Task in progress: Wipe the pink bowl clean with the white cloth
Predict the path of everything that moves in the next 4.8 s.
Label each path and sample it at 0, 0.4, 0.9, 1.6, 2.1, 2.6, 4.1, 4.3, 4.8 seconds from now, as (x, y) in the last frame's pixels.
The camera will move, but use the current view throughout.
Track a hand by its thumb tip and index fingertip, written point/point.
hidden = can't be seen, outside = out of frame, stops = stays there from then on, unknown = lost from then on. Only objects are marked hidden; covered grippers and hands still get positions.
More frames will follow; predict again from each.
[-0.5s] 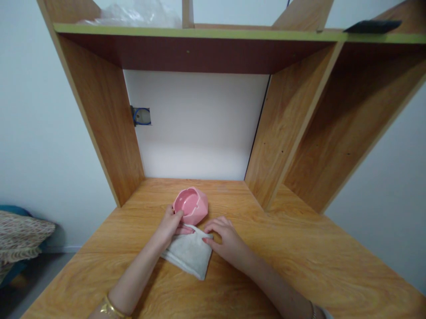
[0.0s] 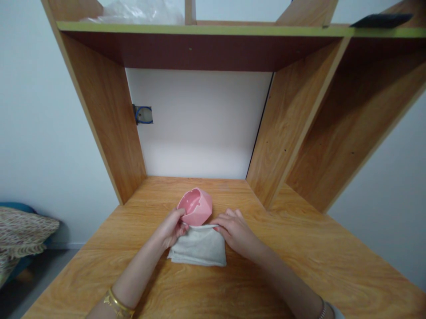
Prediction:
pink faceted bowl: (195, 206) (192, 205) (196, 204) (190, 204) (200, 213) (199, 213) (210, 224) (214, 226) (214, 214)
white cloth: (199, 246) (202, 245) (212, 239) (228, 221) (230, 221) (232, 220) (225, 222) (226, 227) (228, 224)
left hand: (189, 213)/(187, 212) (187, 214)/(183, 213) (192, 215)/(188, 211) (183, 211)/(178, 213) (191, 212)/(191, 211) (189, 210)/(191, 209) (205, 220)/(205, 205) (208, 221)/(208, 204) (218, 228)/(198, 201)
right hand: (214, 226)/(209, 231) (215, 226)/(211, 237) (224, 221)/(219, 229) (223, 227)/(228, 216) (223, 230)/(228, 220) (233, 209)/(231, 211) (218, 220)/(224, 198) (221, 220)/(223, 200) (227, 215)/(228, 198)

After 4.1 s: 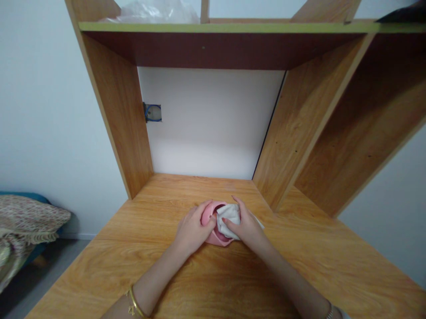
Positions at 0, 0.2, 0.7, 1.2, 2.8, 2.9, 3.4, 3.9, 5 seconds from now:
pink faceted bowl: (216, 222) (219, 225) (220, 213) (223, 210) (224, 209) (223, 210) (221, 212) (220, 220) (221, 224)
white cloth: (230, 222) (231, 227) (233, 223) (235, 224) (236, 225) (236, 225) (236, 230) stops
left hand: (212, 218)/(213, 203) (216, 219)/(216, 203) (226, 226)/(206, 199) (230, 234)/(213, 210) (232, 235)/(206, 197) (231, 234)/(207, 198) (225, 231)/(208, 198) (221, 230)/(210, 200) (222, 229)/(214, 203)
right hand: (225, 219)/(231, 197) (227, 219)/(230, 199) (234, 214)/(236, 198) (228, 213)/(228, 201) (236, 212)/(238, 196) (234, 212)/(237, 197) (228, 219)/(234, 197) (227, 221)/(234, 196) (228, 227)/(231, 201)

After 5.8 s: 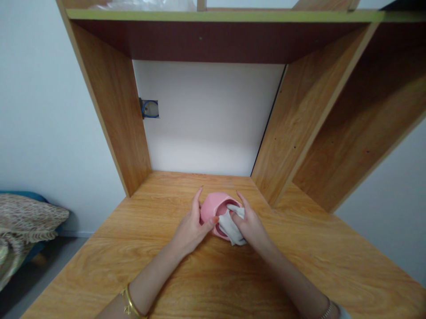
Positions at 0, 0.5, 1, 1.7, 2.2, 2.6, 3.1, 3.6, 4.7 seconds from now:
pink faceted bowl: (219, 214) (221, 209) (218, 214) (219, 211) (221, 207) (218, 212) (216, 220) (216, 230) (216, 224)
white cloth: (232, 225) (234, 225) (233, 228) (234, 226) (234, 226) (234, 228) (233, 231) (232, 235) (232, 232)
left hand: (218, 217)/(202, 190) (226, 226)/(207, 196) (218, 225)/(206, 195) (223, 224)/(203, 194) (226, 227)/(208, 197) (222, 226)/(208, 197) (216, 223)/(209, 199) (218, 223)/(213, 204) (216, 215)/(205, 193)
right hand: (233, 212)/(236, 193) (228, 214)/(232, 197) (229, 214)/(238, 191) (235, 210)/(238, 192) (229, 211)/(236, 193) (230, 213)/(237, 192) (227, 216)/(232, 193) (225, 219)/(227, 196) (231, 216)/(234, 192)

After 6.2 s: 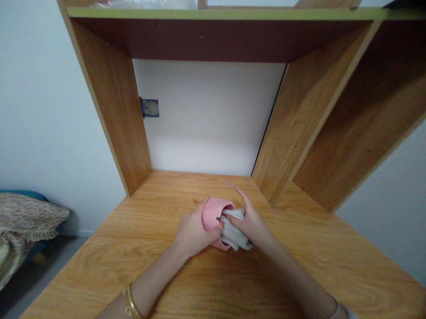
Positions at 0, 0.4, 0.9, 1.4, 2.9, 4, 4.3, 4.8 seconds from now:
pink faceted bowl: (217, 221) (218, 217) (220, 207) (218, 216) (223, 207) (216, 225) (217, 227) (227, 203)
right hand: (228, 216)/(234, 190) (233, 213)/(233, 192) (231, 210)/(236, 193) (230, 212)/(237, 190) (231, 211)/(237, 194) (228, 219)/(228, 195) (230, 218)/(228, 196) (236, 207)/(239, 192)

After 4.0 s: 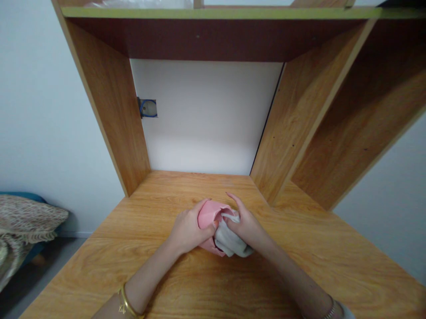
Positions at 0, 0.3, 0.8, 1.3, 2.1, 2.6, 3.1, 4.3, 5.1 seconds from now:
pink faceted bowl: (214, 225) (215, 227) (225, 203) (219, 205) (215, 216) (215, 220) (223, 204) (215, 222) (220, 208)
white cloth: (232, 237) (234, 237) (236, 225) (233, 230) (234, 235) (233, 237) (235, 230) (234, 239) (236, 233)
left hand: (216, 223)/(209, 200) (218, 221)/(210, 200) (226, 226)/(205, 194) (223, 225)/(209, 202) (213, 222)/(206, 201) (215, 221)/(208, 202) unknown
right hand: (226, 219)/(226, 195) (228, 218)/(226, 196) (235, 206)/(237, 191) (227, 210)/(229, 195) (227, 215)/(233, 192) (228, 216)/(230, 192) (232, 210)/(238, 190) (228, 218)/(230, 192) (232, 210)/(234, 193)

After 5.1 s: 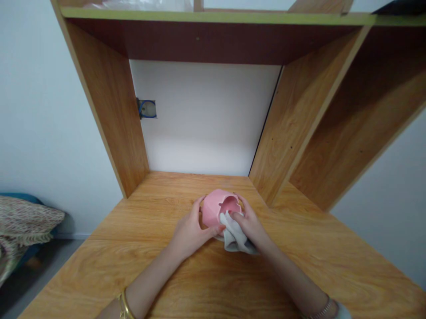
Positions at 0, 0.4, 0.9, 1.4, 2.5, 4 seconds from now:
pink faceted bowl: (220, 209) (219, 207) (217, 209) (215, 217) (218, 207) (215, 222)
white cloth: (236, 234) (233, 234) (235, 236) (233, 238) (233, 233) (234, 244)
left hand: (222, 226)/(206, 199) (223, 223)/(210, 203) (221, 222)/(209, 205) (215, 221)/(208, 208) (223, 220)/(212, 208) (218, 227)/(212, 213)
right hand: (231, 211)/(233, 194) (229, 212)/(229, 196) (227, 213)/(234, 193) (226, 218)/(231, 193) (228, 209)/(233, 194) (225, 222)/(226, 194)

